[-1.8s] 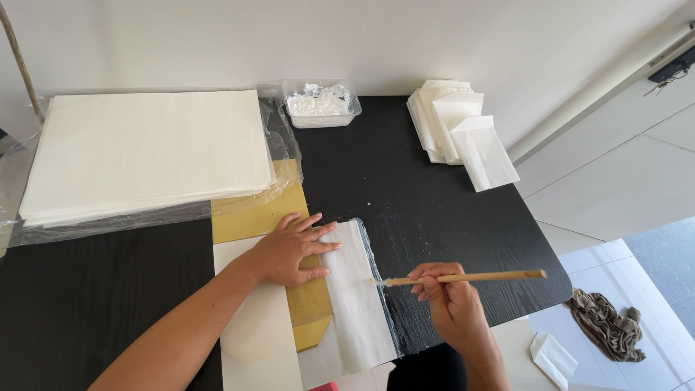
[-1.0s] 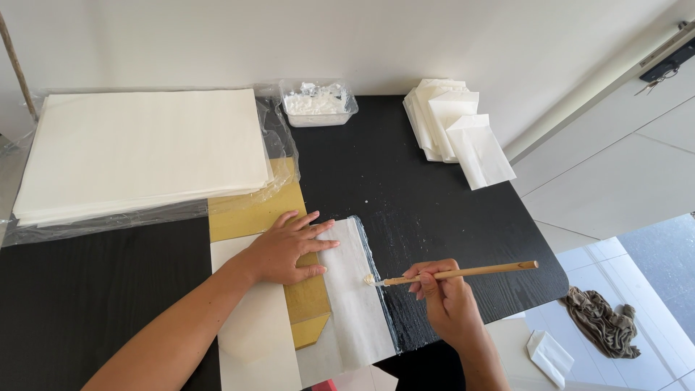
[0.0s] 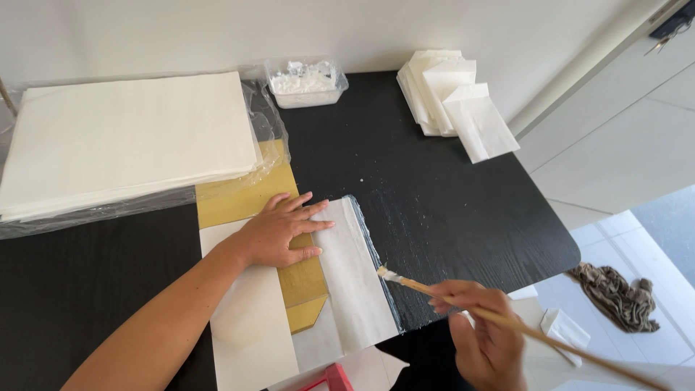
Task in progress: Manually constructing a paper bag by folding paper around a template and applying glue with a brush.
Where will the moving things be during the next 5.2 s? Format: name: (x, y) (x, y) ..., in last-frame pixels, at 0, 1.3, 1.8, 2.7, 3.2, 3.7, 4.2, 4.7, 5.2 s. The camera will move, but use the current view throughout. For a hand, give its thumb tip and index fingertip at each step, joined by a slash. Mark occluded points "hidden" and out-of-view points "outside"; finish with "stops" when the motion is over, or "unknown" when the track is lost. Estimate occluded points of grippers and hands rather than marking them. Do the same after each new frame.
wooden glue brush: (500, 319) (476, 285) (489, 298) (483, 304) (457, 287) (504, 327) (469, 286) (482, 298) (489, 303)
right hand: (459, 313)/(456, 306) (428, 271)/(431, 268) (436, 293)/(439, 290) (435, 307)/(436, 304) (416, 280)/(416, 276) (453, 328)/(452, 327) (420, 278)/(418, 277) (443, 315)/(431, 309) (423, 291)/(430, 291)

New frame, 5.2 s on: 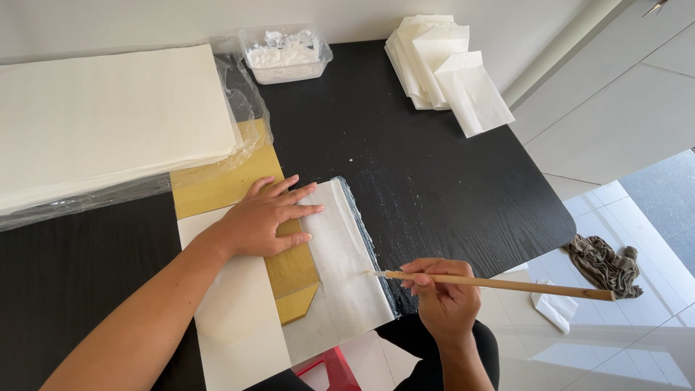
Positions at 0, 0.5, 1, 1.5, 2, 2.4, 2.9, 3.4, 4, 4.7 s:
wooden glue brush: (489, 283) (501, 304) (480, 298) (507, 303) (451, 78) outside outside (457, 100) (381, 17) (358, 29)
right hand: (419, 274)/(426, 273) (437, 306)/(438, 304) (418, 291)/(418, 287) (452, 316)/(449, 318) (385, 96)/(390, 90) (294, 25)/(300, 25) outside/(337, 3) (413, 102)/(422, 103) (342, 21)/(348, 23) (333, 34)/(328, 35)

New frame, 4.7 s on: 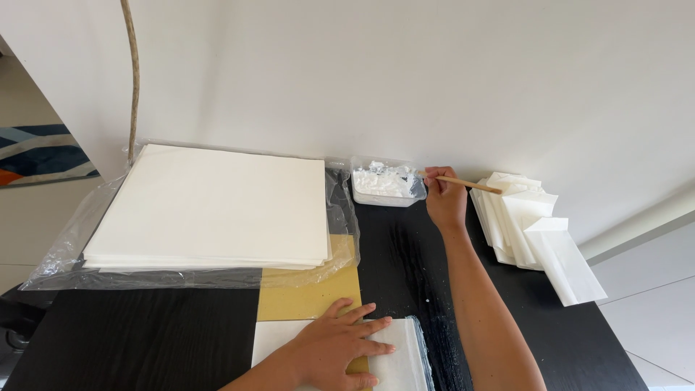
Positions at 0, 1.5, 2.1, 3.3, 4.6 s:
wooden glue brush: (456, 181) outside outside outside outside
right hand: (432, 179)/(428, 179) outside outside outside outside

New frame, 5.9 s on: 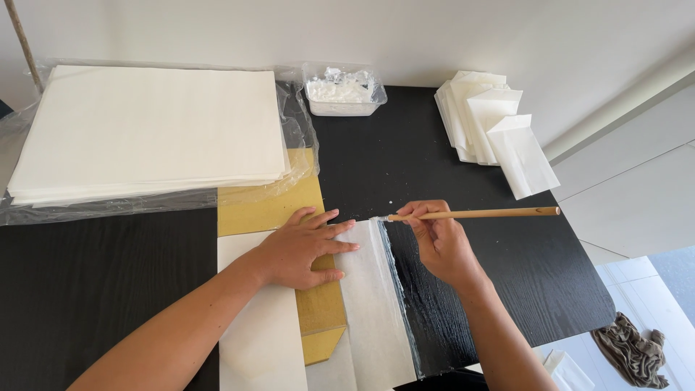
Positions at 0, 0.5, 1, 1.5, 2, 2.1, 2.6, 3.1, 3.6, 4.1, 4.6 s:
wooden glue brush: (465, 214) (477, 256) (470, 284) (542, 222) (438, 79) (425, 82) (410, 108) (400, 116) stops
white paper sheet folded into a bag: (313, 315) (313, 315) (313, 315) (313, 315) (313, 315) (313, 315) (313, 315) (313, 315) (320, 301) (326, 305) (304, 312)
left hand: (342, 278)/(353, 251) (343, 273)/(359, 248) (343, 274)/(358, 248) (343, 276)/(354, 239) (345, 272)/(352, 224) (345, 271)/(351, 224) (345, 271)/(351, 223) (344, 273)/(341, 216) (344, 270)/(340, 228) (341, 235)/(343, 234) (330, 230)/(336, 205)
right hand: (414, 219)/(417, 217) (426, 274)/(425, 273) (436, 320)/(434, 323) (478, 256)/(477, 247) (403, 79)/(403, 82) (391, 81)/(392, 83) (387, 96)/(408, 92) (374, 169)/(379, 170) (340, 220)/(348, 222) (358, 198)/(356, 229) (434, 284)/(369, 271)

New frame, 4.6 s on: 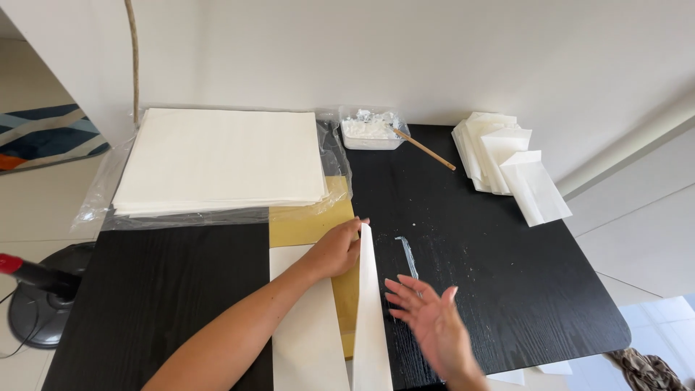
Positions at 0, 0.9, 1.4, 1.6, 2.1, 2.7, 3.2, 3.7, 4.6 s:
white paper sheet folded into a bag: (337, 315) (349, 310) (351, 311) (352, 311) (353, 307) (351, 305) (350, 311) stops
left hand: (363, 241)/(368, 221) (324, 338)/(315, 271) (326, 343)/(316, 270) (327, 347)/(304, 286) (309, 320)/(305, 282) (335, 345)/(322, 264) (333, 344)/(321, 265) (330, 328)/(320, 265) (336, 338)/(319, 272)
right hand: (454, 286)/(397, 276) (453, 286)/(404, 281) (456, 288)/(407, 285) (460, 291)/(408, 287) (460, 289)/(407, 283) (457, 284)/(405, 284) (454, 293)/(406, 286) (451, 293)/(404, 286) (443, 283)/(404, 279)

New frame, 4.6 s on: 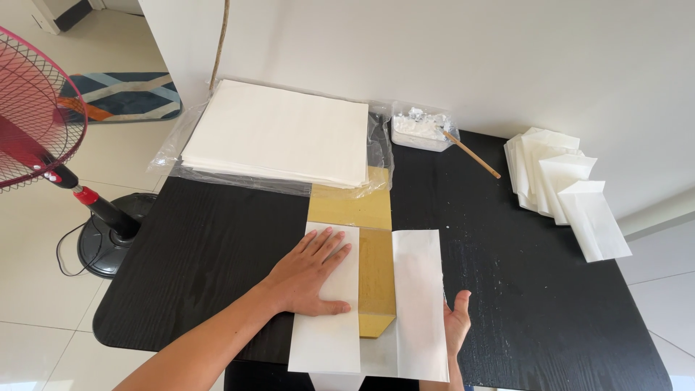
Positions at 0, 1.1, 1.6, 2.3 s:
white paper sheet folded into a bag: (367, 300) (347, 301) stops
left hand: (353, 314)/(348, 252) (347, 336)/(341, 240) (352, 345)/(338, 278) (341, 368)/(349, 362)
right hand: (468, 290)/(428, 278) (422, 272)/(378, 253) (396, 241)/(360, 241) (389, 231)/(354, 239)

